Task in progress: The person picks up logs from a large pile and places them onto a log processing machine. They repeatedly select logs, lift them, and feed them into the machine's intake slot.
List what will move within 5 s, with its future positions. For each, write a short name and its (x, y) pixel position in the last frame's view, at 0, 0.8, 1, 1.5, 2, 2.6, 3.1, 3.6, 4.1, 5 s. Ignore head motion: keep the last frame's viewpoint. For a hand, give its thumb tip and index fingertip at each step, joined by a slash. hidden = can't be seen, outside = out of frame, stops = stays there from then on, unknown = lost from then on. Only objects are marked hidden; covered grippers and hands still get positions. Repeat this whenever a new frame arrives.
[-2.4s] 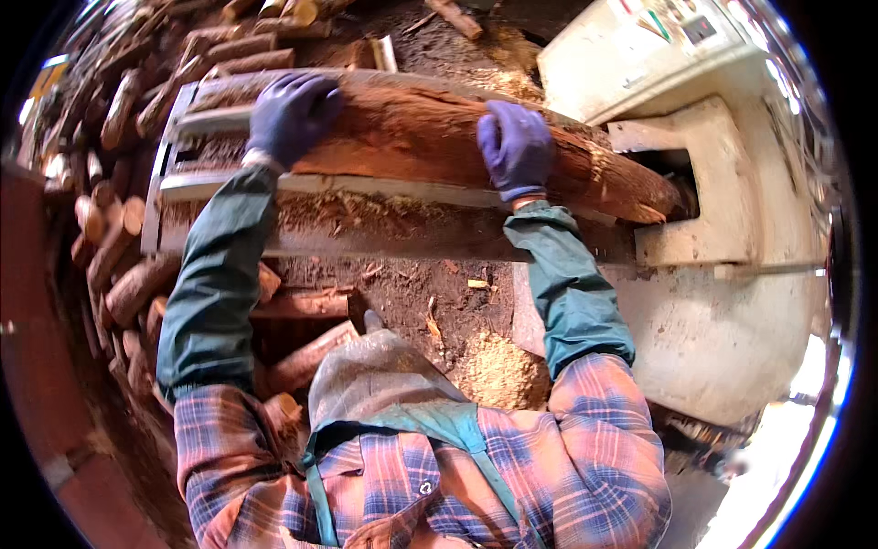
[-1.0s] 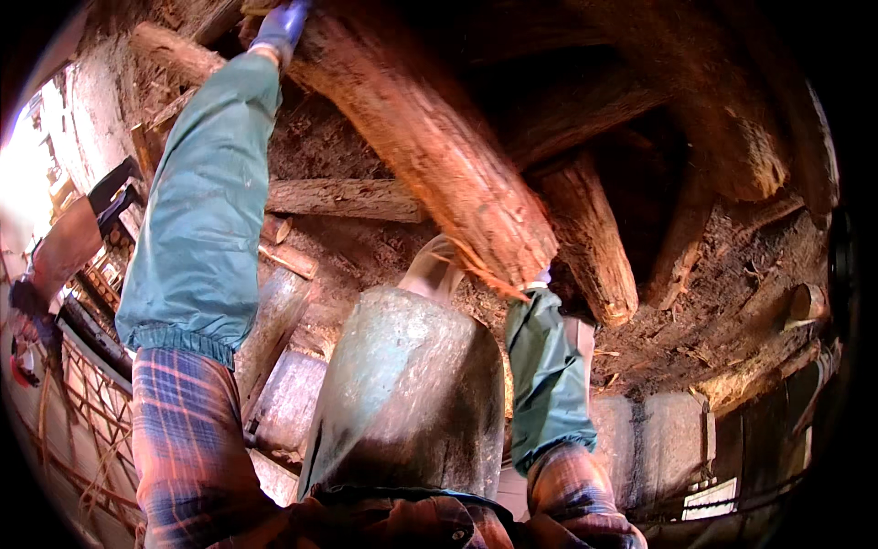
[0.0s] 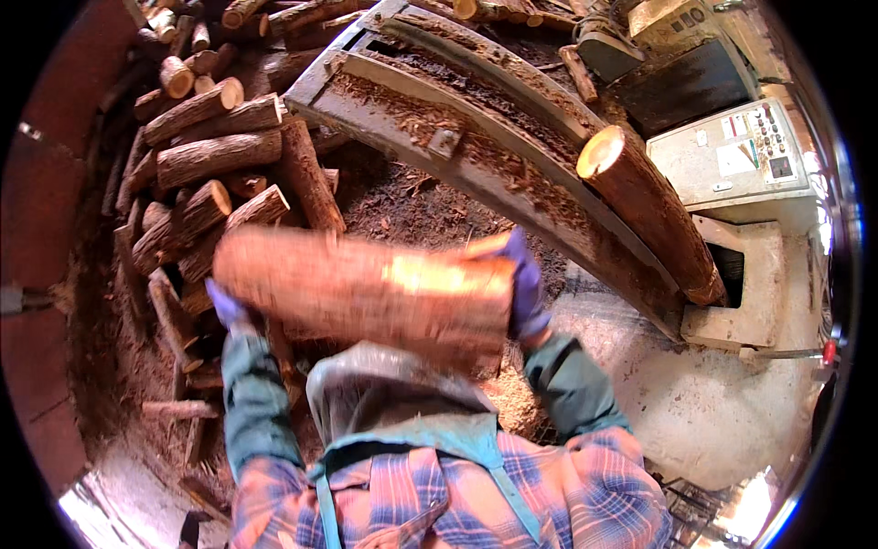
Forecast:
thick log with a pale bark scar: (368, 291) (430, 85) (523, 108) (648, 181) stops
thick log with shaggy orange bark: hidden (328, 338) (328, 338) (328, 338) (341, 342) (386, 371) (361, 355) (262, 342) (360, 115) (488, 47)
left hand: (208, 277)/(235, 257) (354, 285)/(357, 283) (418, 337)/(415, 337) (345, 367)/(350, 369) (333, 366)/(345, 359) (365, 376)/(386, 375) (384, 374)/(366, 384) (265, 346)/(287, 335) (285, 141)/(318, 123) outside
right hand: (523, 232)/(474, 255) (509, 86)/(529, 88) (593, 123)/(601, 111) (376, 294)/(367, 291) (326, 313)/(335, 312) (383, 336)/(395, 336) (383, 331)/(370, 351) (259, 315)/(246, 315) (398, 46)/(364, 60) (485, 47)/(483, 47)

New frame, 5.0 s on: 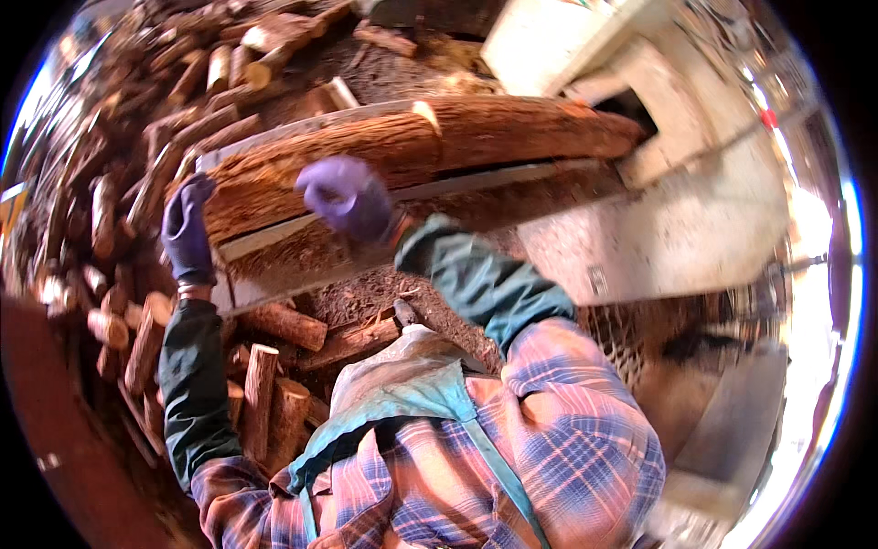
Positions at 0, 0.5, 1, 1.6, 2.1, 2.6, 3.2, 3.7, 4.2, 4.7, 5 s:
thick log with shaggy orange bark: (309, 172) (349, 162) (363, 149) (363, 133) (359, 131) (350, 129) (319, 140) (340, 176) (393, 172) (431, 174) (420, 198)
left hand: (192, 187)/(199, 172) (229, 170)/(224, 163) (247, 166)/(241, 159) (255, 167)/(247, 159) (260, 171)/(253, 162) (267, 167)/(259, 161) (218, 160)/(214, 134) (207, 405)/(192, 389) (196, 418)/(186, 402) (126, 443)/(110, 433) (91, 497)/(77, 495)
right hand: (310, 193)/(307, 188) (582, 192)/(577, 189) (623, 4)/(597, 11) outside outside outside (373, 62)/(363, 60) (281, 181)/(276, 173) (319, 171)/(321, 169) (363, 153)/(365, 151) (321, 164)/(317, 157)

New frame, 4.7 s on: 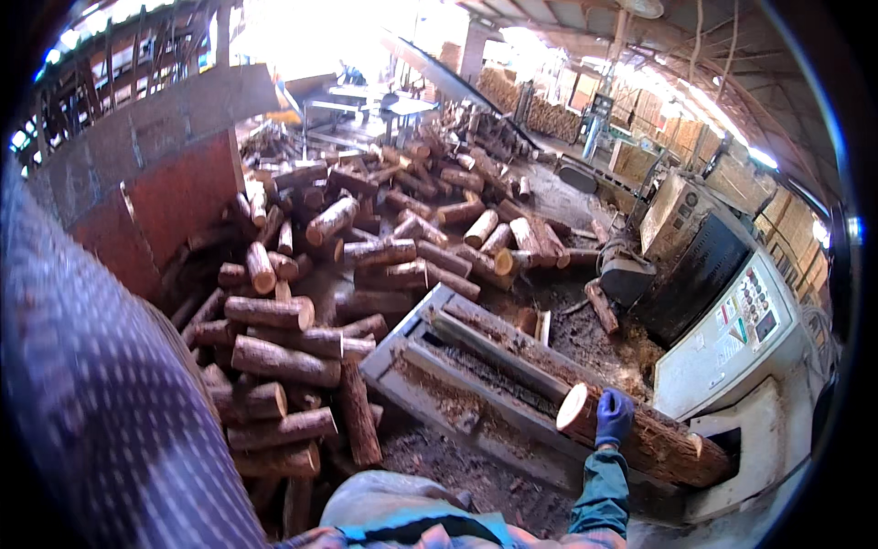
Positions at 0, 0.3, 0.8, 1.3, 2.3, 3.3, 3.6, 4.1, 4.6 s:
thick log with shaggy orange bark: (631, 432) (631, 443) (610, 454) (610, 454) (610, 454) (610, 454) (610, 454) hidden hidden
thick dark brown log: (247, 404) (247, 404) (247, 404) (247, 404) (257, 408) (580, 432) (604, 418) (616, 436) (616, 436)
left hand: (310, 409)/(309, 383) (205, 375)/(187, 341) (262, 476)/(261, 473) (218, 421)/(222, 425) (193, 385)/(209, 387) (550, 339)/(560, 351) (573, 365)/(574, 365) (441, 441)/(452, 430) (244, 334)/(244, 334)
right hand: (608, 394)/(608, 393) (602, 385)/(599, 378) (395, 450)/(386, 453) (309, 380)/(309, 388) (320, 363)/(322, 374) (675, 488)/(675, 492) (644, 429)/(651, 427) (633, 473)/(643, 467) (366, 372)/(369, 381)

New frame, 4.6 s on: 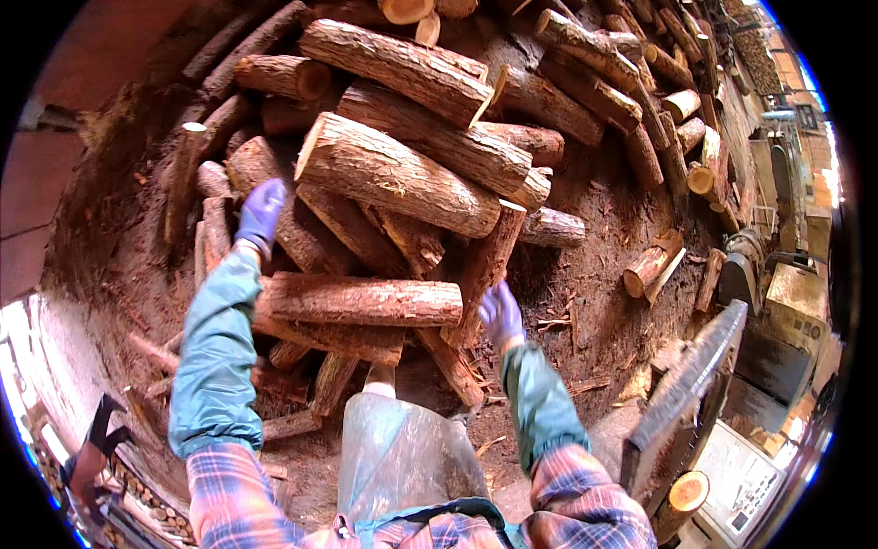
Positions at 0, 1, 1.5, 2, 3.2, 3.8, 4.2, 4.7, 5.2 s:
thick log with pale brown bark: (398, 174) (382, 368) (482, 510) (674, 520) (693, 460) (684, 493) stops
thick knotty orange-brown log: (333, 338) (333, 338) (333, 338) (333, 338) (333, 338) (333, 338) (330, 341) (370, 457) (535, 535)
left hand: (277, 189)/(277, 184) (255, 377)/(271, 373) (463, 519)/(460, 505) (738, 518)/(733, 506) (420, 470)/(420, 459) (247, 307)/(234, 299) (239, 298)/(245, 299) (275, 393)/(291, 390) (318, 394)/(345, 373)
right hand: (499, 284)/(492, 286) (514, 315)/(496, 314) (542, 501)/(532, 485) (651, 542)/(652, 534) (697, 492)/(702, 482) (436, 340)/(426, 345) (414, 329)/(396, 328) (466, 464)/(445, 462) outside/(612, 539)

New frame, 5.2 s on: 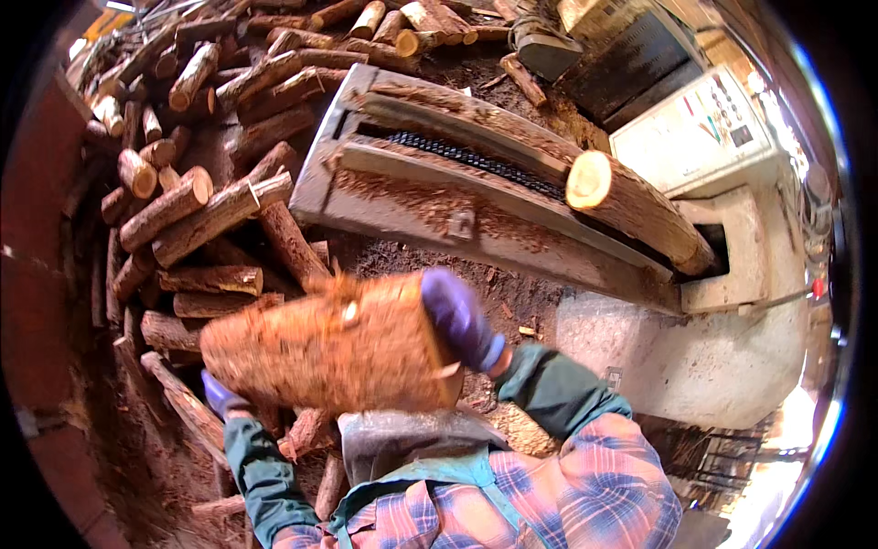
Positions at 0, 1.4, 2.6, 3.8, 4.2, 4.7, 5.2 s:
thick knotty orange-brown log: (329, 343) (501, 144) (569, 165) (552, 196) stops
stout reddish-brown log: (178, 334) (178, 334) (178, 334) (178, 334) (190, 333) (181, 342) (196, 386)
left hand: (202, 367)/(218, 354) (441, 146)/(410, 123) (394, 473)/(395, 468) (182, 387)/(190, 388) (146, 348)/(161, 355) (145, 351)/(150, 346) (140, 379)/(147, 375)
right hand: (424, 289)/(417, 288) (581, 151)/(584, 141) (636, 169)/(635, 165) (270, 343)/(276, 352) (254, 329)/(255, 332) (274, 347)/(279, 344) (314, 356)/(307, 359)

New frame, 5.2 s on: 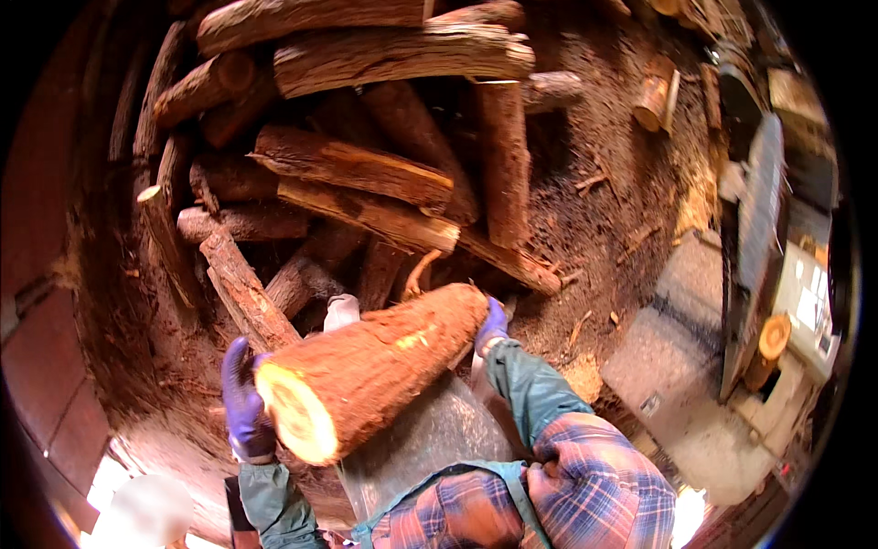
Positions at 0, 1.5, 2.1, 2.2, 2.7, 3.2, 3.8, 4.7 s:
stout reddish-brown log: (370, 368) (794, 365) (766, 334) (768, 321) (769, 376) (764, 348) stops
long reddish bark log: (503, 162) (503, 162) (503, 162) (503, 162) (503, 162) (503, 162) (547, 214) (569, 459)
left hand: (263, 389)/(249, 340) (800, 314)/(804, 315) (748, 390)/(752, 388) (689, 422)/(686, 418) (399, 440)/(397, 441) (525, 286)/(507, 276) (563, 259)/(538, 248) (579, 497)/(563, 476)
right hand: (493, 298)/(476, 293) (792, 334)/(795, 329) (781, 328)/(786, 321) (786, 329)/(789, 320) (761, 340)/(767, 327) (571, 223)/(578, 198) (564, 164)/(548, 166) (564, 437)/(541, 414)

